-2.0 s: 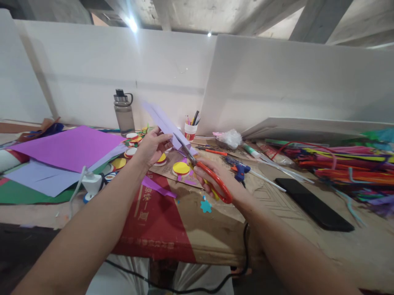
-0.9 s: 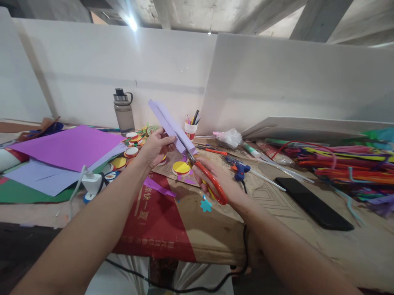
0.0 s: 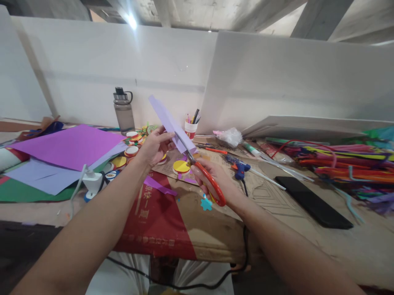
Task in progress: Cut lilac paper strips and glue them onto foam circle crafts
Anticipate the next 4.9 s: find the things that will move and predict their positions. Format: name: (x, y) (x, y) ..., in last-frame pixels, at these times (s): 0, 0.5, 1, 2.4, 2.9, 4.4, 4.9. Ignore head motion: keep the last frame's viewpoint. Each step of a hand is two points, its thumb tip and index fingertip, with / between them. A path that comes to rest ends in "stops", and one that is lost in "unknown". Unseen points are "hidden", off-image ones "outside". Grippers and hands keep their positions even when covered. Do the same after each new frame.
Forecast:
lilac paper sheet: (171, 124) (173, 126) (174, 128) (175, 130) (173, 131) (176, 133) (177, 134)
right hand: (189, 167)/(191, 172) (189, 168)/(190, 170) (188, 166)/(191, 172) (188, 168)/(191, 174) (187, 171)/(188, 172) (186, 173)/(188, 172) (193, 168)/(198, 177)

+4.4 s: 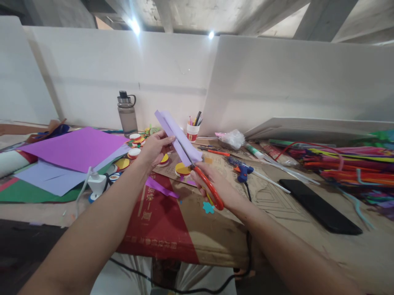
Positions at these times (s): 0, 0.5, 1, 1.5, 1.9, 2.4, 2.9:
lilac paper sheet: (179, 135) (179, 136) (184, 140) (187, 141) (188, 143) stops
right hand: (188, 175)/(191, 175) (195, 170)/(201, 179) (193, 170)/(198, 177) (193, 170)/(197, 177) (198, 179)/(198, 178) (196, 179)/(198, 177) (195, 173)/(194, 178)

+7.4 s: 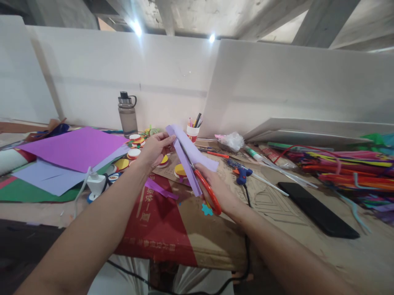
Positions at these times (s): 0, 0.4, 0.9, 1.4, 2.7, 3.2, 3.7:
lilac paper strip: (186, 164) (190, 166) (189, 167) (188, 168) (191, 171) (194, 175) (194, 176)

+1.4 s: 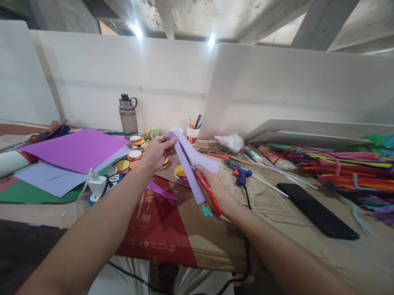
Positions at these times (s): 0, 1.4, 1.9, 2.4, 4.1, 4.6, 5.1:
lilac paper strip: (188, 170) (191, 173) (194, 176) (194, 177) (198, 184) (188, 181) (189, 183)

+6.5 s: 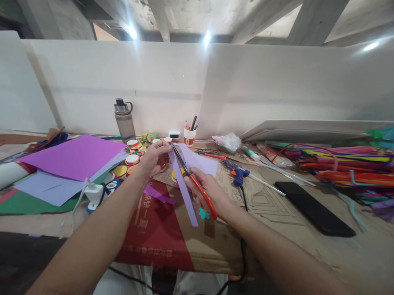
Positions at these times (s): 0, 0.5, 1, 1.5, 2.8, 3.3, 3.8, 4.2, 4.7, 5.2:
red and yellow scissors: (191, 179) (191, 179) (189, 182) (180, 206) (184, 214) stops
lilac paper sheet: (198, 162) (198, 162) (194, 164) (194, 164) (176, 122) (81, 154) (85, 171) stops
lilac paper strip: (183, 188) (185, 189) (170, 171) (147, 169) (161, 207) (172, 192) (181, 180) (171, 158) (184, 160) (185, 161)
left hand: (174, 148)/(168, 150) (175, 149)/(168, 151) (152, 137)/(148, 140) (141, 131)/(139, 136) (192, 167)/(188, 169) unknown
right hand: (184, 180)/(188, 185) (183, 181)/(188, 186) (181, 182)/(185, 189) (178, 208)/(179, 202) (195, 133)/(193, 133) (118, 152)/(109, 152) (141, 137)/(142, 128) (176, 173)/(173, 165) (187, 170)/(185, 165) (184, 169)/(185, 164)

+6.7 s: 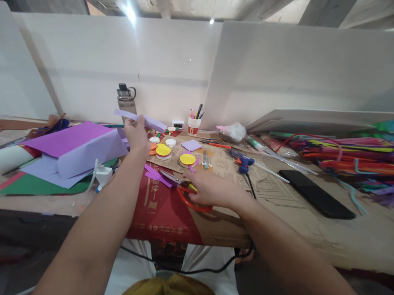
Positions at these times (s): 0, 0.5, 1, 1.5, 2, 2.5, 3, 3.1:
red and yellow scissors: (187, 190) (206, 146) (201, 151) (196, 158) stops
lilac paper strip: (142, 119) (151, 121) (158, 119) (160, 122) stops
left hand: (141, 114)/(137, 118) (155, 117)/(148, 119) (161, 120)/(158, 120) (162, 120)/(159, 122) (165, 120)/(161, 123) stops
right hand: (190, 195)/(185, 184) (198, 151)/(198, 149) (192, 154)/(189, 142) (186, 161)/(189, 162) (185, 160)/(186, 161) (185, 160)/(183, 159) (185, 159)/(184, 161) (185, 160)/(186, 162)

